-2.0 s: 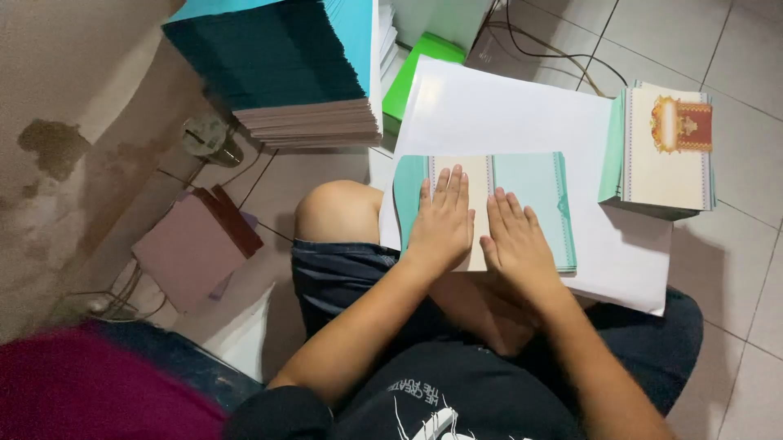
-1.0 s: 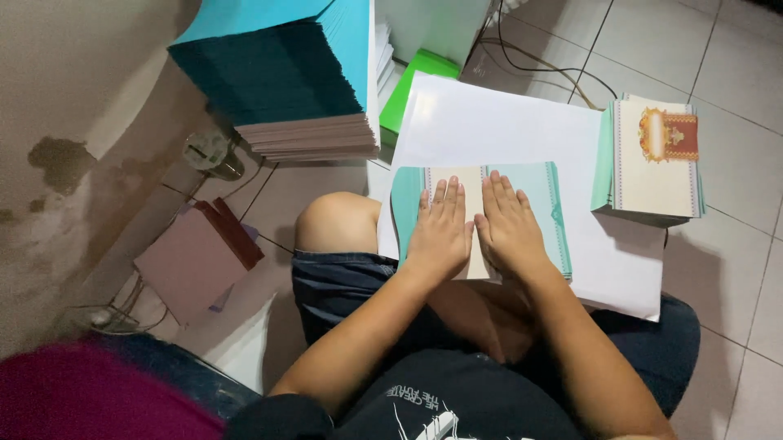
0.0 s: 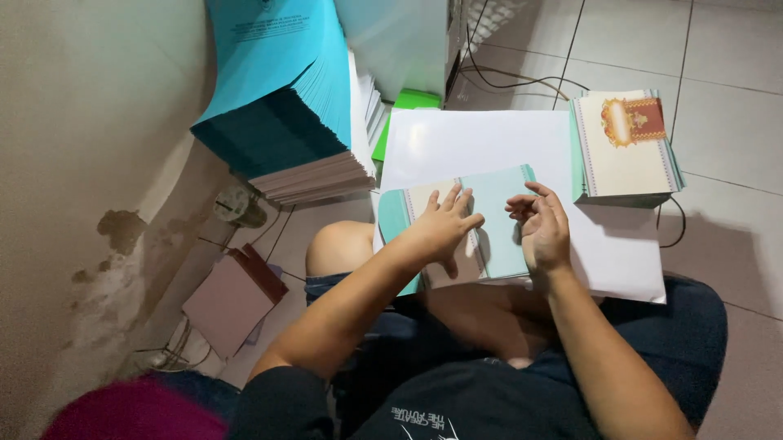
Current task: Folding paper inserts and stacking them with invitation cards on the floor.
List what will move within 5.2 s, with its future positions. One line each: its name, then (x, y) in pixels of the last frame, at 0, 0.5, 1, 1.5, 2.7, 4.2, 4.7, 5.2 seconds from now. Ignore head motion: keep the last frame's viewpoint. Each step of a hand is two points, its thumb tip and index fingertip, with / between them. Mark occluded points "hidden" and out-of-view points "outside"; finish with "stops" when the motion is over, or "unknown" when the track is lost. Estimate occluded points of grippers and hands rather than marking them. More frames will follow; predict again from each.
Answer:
cream and teal invitation card: (434, 235) (446, 188) (439, 224) (443, 231) stops
left hand: (452, 281)/(478, 225) (394, 179)/(392, 172) (433, 226)/(431, 192) (466, 236)/(454, 197) (442, 230)/(442, 198) (452, 232)/(450, 205) (449, 227)/(440, 197) (448, 226)/(439, 196)
right hand: (542, 198)/(529, 183) (525, 201)/(511, 185) (481, 234)/(477, 204) (479, 235)/(464, 218) (461, 285)/(474, 237) (479, 268)/(485, 221) (470, 261)/(475, 225) (469, 257)/(472, 224)

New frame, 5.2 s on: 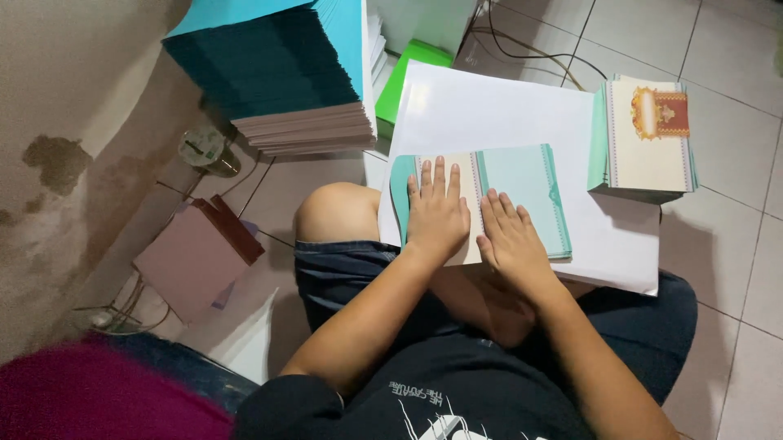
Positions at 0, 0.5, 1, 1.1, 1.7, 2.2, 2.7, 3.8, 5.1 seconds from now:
cream and teal invitation card: (453, 209) (454, 208) (452, 205) (452, 206) (505, 225) (659, 122) (662, 136) stops
cream and teal invitation card: hidden hidden hidden hidden (511, 196) (511, 196) (511, 196) (469, 218) (442, 207)
left hand: (463, 201)/(457, 167) (462, 198)/(454, 166) (482, 263)/(505, 227) (475, 270)/(501, 232) (515, 243)/(542, 234) (509, 235)/(511, 197) (501, 235)/(497, 194) (504, 217)/(505, 208) (480, 214)/(465, 174)
right hand: (477, 236)/(482, 201) (465, 188)/(471, 156) (542, 203)/(532, 175) (548, 204)/(530, 180) (531, 221)/(526, 213) (693, 148)/(698, 146) (641, 187)/(650, 178) (510, 256)/(502, 222) (478, 236)/(484, 199)

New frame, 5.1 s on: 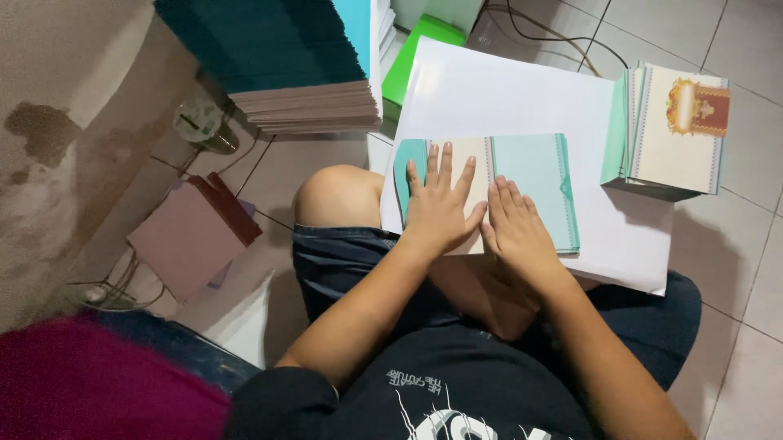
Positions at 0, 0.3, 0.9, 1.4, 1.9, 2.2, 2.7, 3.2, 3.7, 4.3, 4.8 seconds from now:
cream and teal invitation card: (447, 196) (451, 197) (450, 197) (449, 193) (457, 197) (458, 201) (501, 183) (473, 196) (466, 195) (472, 200) (474, 200)
left hand: (486, 205)/(472, 161) (471, 191)/(475, 158) (474, 193)/(474, 160) (480, 195)/(475, 158) (482, 201)/(475, 166) (467, 248)/(505, 193) (451, 145)/(448, 134) (498, 198)/(493, 161) (479, 193)/(484, 159) (465, 192)/(476, 166) (476, 197)/(512, 186)
right hand: (482, 227)/(490, 188) (479, 179)/(486, 144) (475, 174)/(482, 138) (481, 214)/(488, 176) (503, 204)/(512, 165) (589, 197)/(580, 168) (534, 199)/(530, 187) (508, 210)/(492, 195) (498, 189)/(488, 152) (504, 227)/(524, 176) (545, 213)/(514, 198)

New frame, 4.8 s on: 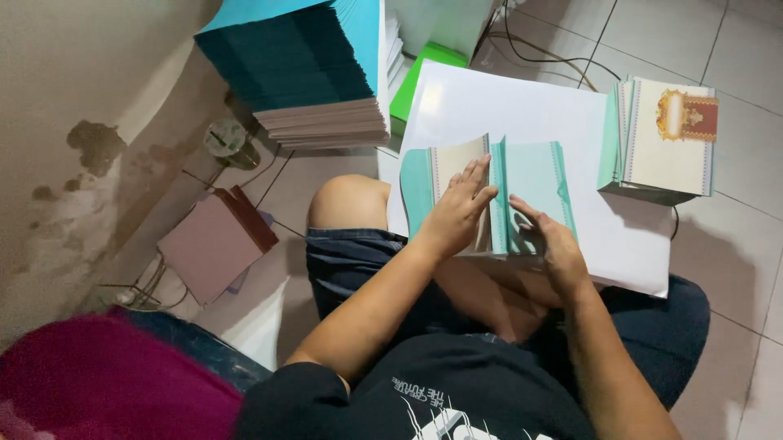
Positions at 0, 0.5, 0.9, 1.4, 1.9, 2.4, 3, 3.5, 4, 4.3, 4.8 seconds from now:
cream and teal invitation card: (471, 198) (466, 198) (466, 199) (467, 200) (467, 197) (485, 208) (712, 116) (671, 136) (676, 137) (688, 133) (708, 134)
stack of folded invitation cards: (662, 141) (662, 141) (662, 141) (662, 141) (662, 141) (662, 141) (662, 141) (652, 144) (656, 147) (669, 144) (682, 147)
left hand: (476, 200)/(507, 186) (481, 200)/(489, 173) (476, 191)/(473, 162) (478, 191)/(471, 160) (511, 260)/(519, 209) (484, 247)/(514, 232) (621, 139)/(614, 114) (649, 151)/(618, 116) (646, 160)/(623, 120) (648, 160)/(625, 120) (684, 129)/(646, 102)
right hand: (540, 211)/(512, 200) (492, 219)/(491, 188) (492, 215)/(495, 183) (483, 182)/(487, 149) (532, 209)/(530, 177) (515, 229)/(516, 192) (732, 152)/(748, 136) (697, 157)/(682, 157) (685, 162)/(695, 143) (699, 165)/(727, 132) (708, 175)/(741, 135)

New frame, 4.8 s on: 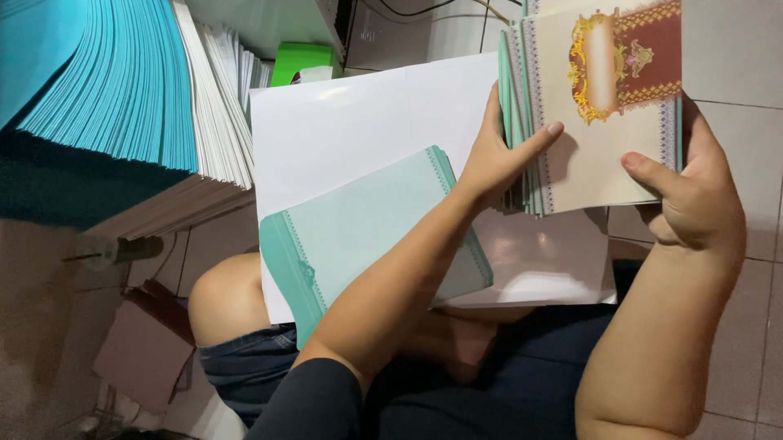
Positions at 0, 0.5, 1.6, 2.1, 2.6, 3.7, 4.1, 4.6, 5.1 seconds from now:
cream and teal invitation card: (606, 104) (502, 118) hidden hidden hidden hidden hidden hidden hidden
stack of folded invitation cards: (595, 108) (497, 109) (393, 225) (400, 225) (392, 219) (379, 229) (412, 213) (382, 228) (419, 213)
left hand: (556, 125)/(519, 74) (478, 206)/(421, 158) (328, 283)/(295, 201) (333, 273)/(284, 188) (327, 254)/(311, 216) (310, 283)/(278, 229) (340, 266)/(328, 218) (354, 267)/(338, 222) (355, 261)/(343, 221)
right hand: (624, 154)/(657, 84) (551, 203)/(533, 136) (361, 297)/(360, 248) (425, 276)/(494, 155) (381, 281)/(381, 181) (401, 248)/(370, 214) (408, 246)/(411, 214) (308, 305)/(300, 220) (433, 244)/(429, 238)

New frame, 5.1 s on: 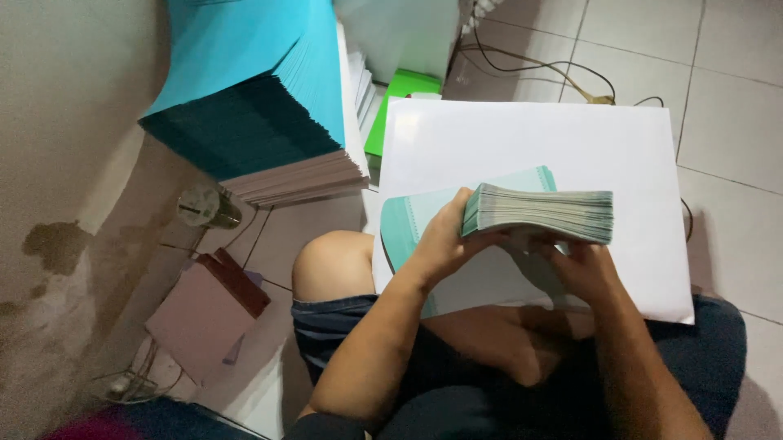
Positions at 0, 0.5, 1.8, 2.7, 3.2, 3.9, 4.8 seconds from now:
cream and teal invitation card: (475, 247) (475, 247) (475, 247) (474, 239) (450, 247) (446, 245) (442, 244)
stack of folded invitation cards: (538, 215) (646, 147) (637, 152) stops
left hand: (505, 235)/(489, 204) (652, 151)/(586, 149) (587, 209)/(581, 176) (496, 257)/(490, 228) (444, 218)/(429, 189) (460, 230)/(458, 197) (460, 228)/(457, 197)
right hand: (541, 246)/(534, 242) (666, 158)/(659, 144) (684, 197)/(712, 169) (544, 283)/(553, 255) (490, 301)/(488, 263) (469, 227)/(470, 191) (483, 260)/(488, 217)

